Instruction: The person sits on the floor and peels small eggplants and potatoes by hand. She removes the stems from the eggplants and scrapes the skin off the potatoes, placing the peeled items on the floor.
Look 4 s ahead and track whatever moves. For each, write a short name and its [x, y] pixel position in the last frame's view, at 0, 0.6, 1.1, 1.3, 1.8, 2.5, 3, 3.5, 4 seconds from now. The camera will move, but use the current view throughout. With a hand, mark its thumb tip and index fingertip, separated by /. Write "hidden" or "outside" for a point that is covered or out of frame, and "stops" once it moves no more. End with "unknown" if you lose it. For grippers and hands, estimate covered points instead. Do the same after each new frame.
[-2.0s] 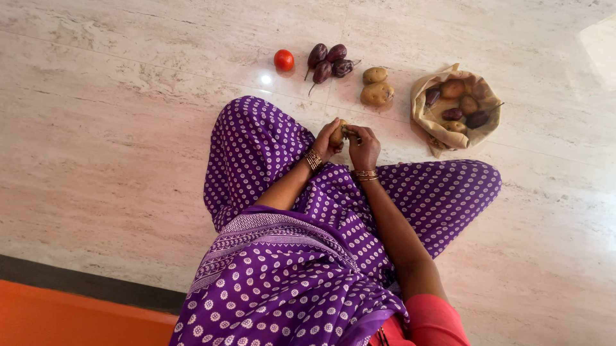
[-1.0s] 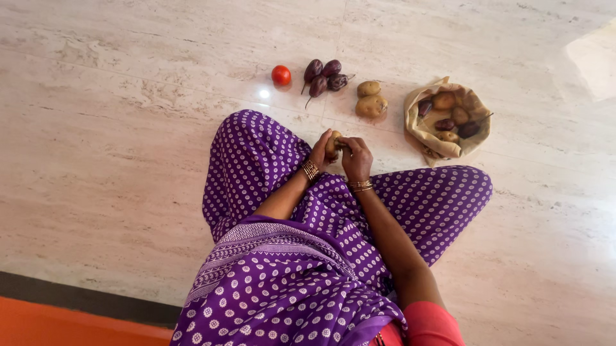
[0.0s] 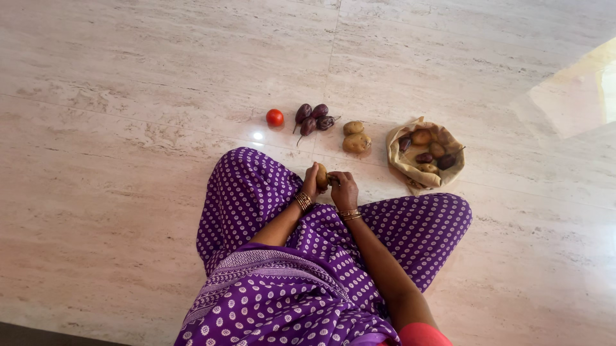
left hand: [315, 161]/[324, 170] [314, 160]/[317, 162] [317, 162]/[311, 164] [318, 166]/[309, 165] [316, 166]/[312, 165] [314, 168]/[319, 166] [312, 167]/[321, 169] [315, 165]/[323, 168] [321, 166]/[330, 167]

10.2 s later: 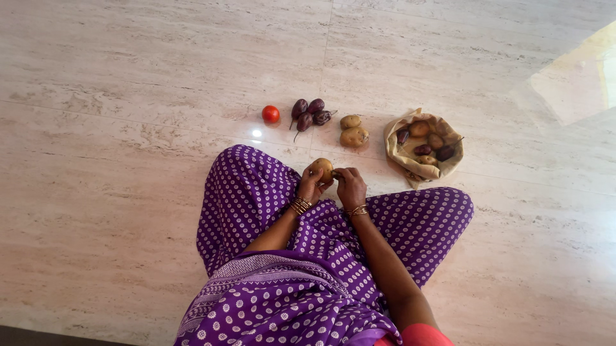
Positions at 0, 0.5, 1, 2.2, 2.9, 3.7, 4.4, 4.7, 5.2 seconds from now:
left hand: [321, 168]/[318, 163] [320, 168]/[319, 162] [317, 165]/[322, 164] [329, 172]/[329, 167] [327, 171]/[334, 173] [322, 167]/[330, 171] [320, 165]/[328, 173] [318, 163]/[326, 173] [319, 164]/[323, 165]

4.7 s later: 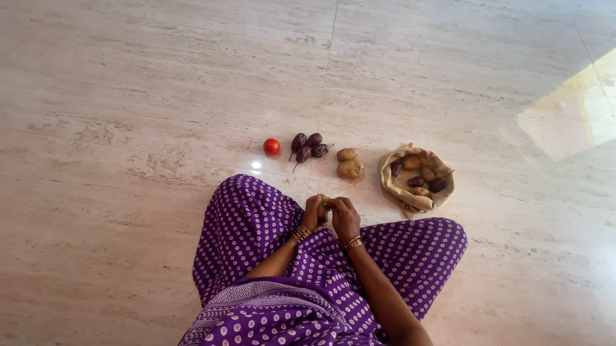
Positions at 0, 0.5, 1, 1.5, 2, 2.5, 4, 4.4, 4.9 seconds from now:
left hand: [317, 193]/[325, 203] [319, 194]/[322, 195] [319, 191]/[322, 194] [319, 188]/[325, 192] [318, 193]/[324, 193] [316, 192]/[323, 194] [312, 189]/[315, 187] stops

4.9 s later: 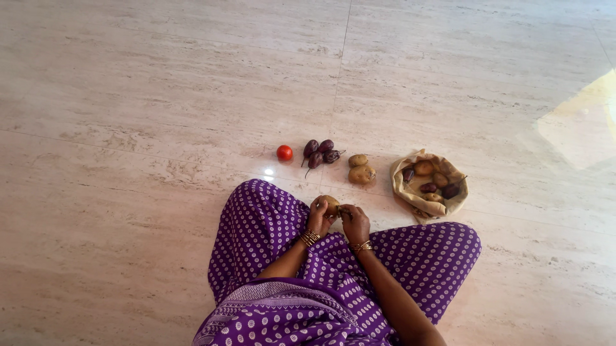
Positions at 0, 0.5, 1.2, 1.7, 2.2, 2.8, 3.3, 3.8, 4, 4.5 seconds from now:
brown potato: [329, 206] [330, 206] [332, 207] [332, 208] [334, 209] [332, 207] [333, 211] [350, 205] [356, 197] [348, 193]
left hand: [325, 198]/[324, 193] [327, 201]/[325, 193] [329, 202]/[329, 194] [331, 202]/[330, 194] [332, 204]/[332, 196] [325, 202]/[329, 195] [329, 205]/[334, 197] [348, 204]/[349, 193] [351, 193]/[354, 185] [341, 187]/[346, 180]
right hand: [344, 212]/[344, 207] [345, 210]/[342, 206] [347, 209]/[344, 204] [346, 211]/[342, 204] [346, 211]/[343, 205] [343, 206]/[341, 199] [346, 204]/[343, 197] [368, 199]/[365, 191] [374, 196]/[371, 188] [366, 197]/[364, 190]

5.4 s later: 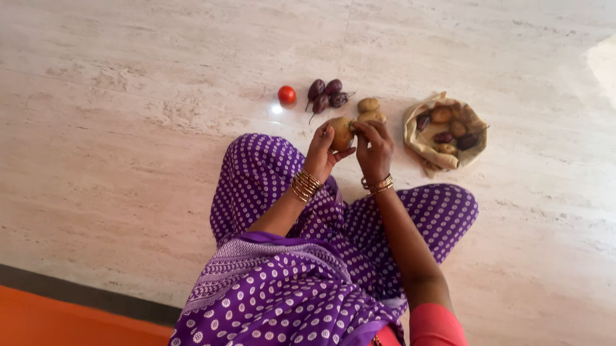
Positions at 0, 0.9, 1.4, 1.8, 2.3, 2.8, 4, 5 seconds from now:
brown potato: [340, 134] [342, 120] [340, 115] [341, 119] [341, 127] [344, 129] [340, 134] [343, 138]
left hand: [329, 128]/[338, 120] [332, 108]/[339, 107] [321, 108]/[339, 103] [320, 115]/[341, 109] [324, 115]/[342, 117] [331, 115]/[345, 123] [326, 120]/[342, 126] [332, 124]/[346, 132]

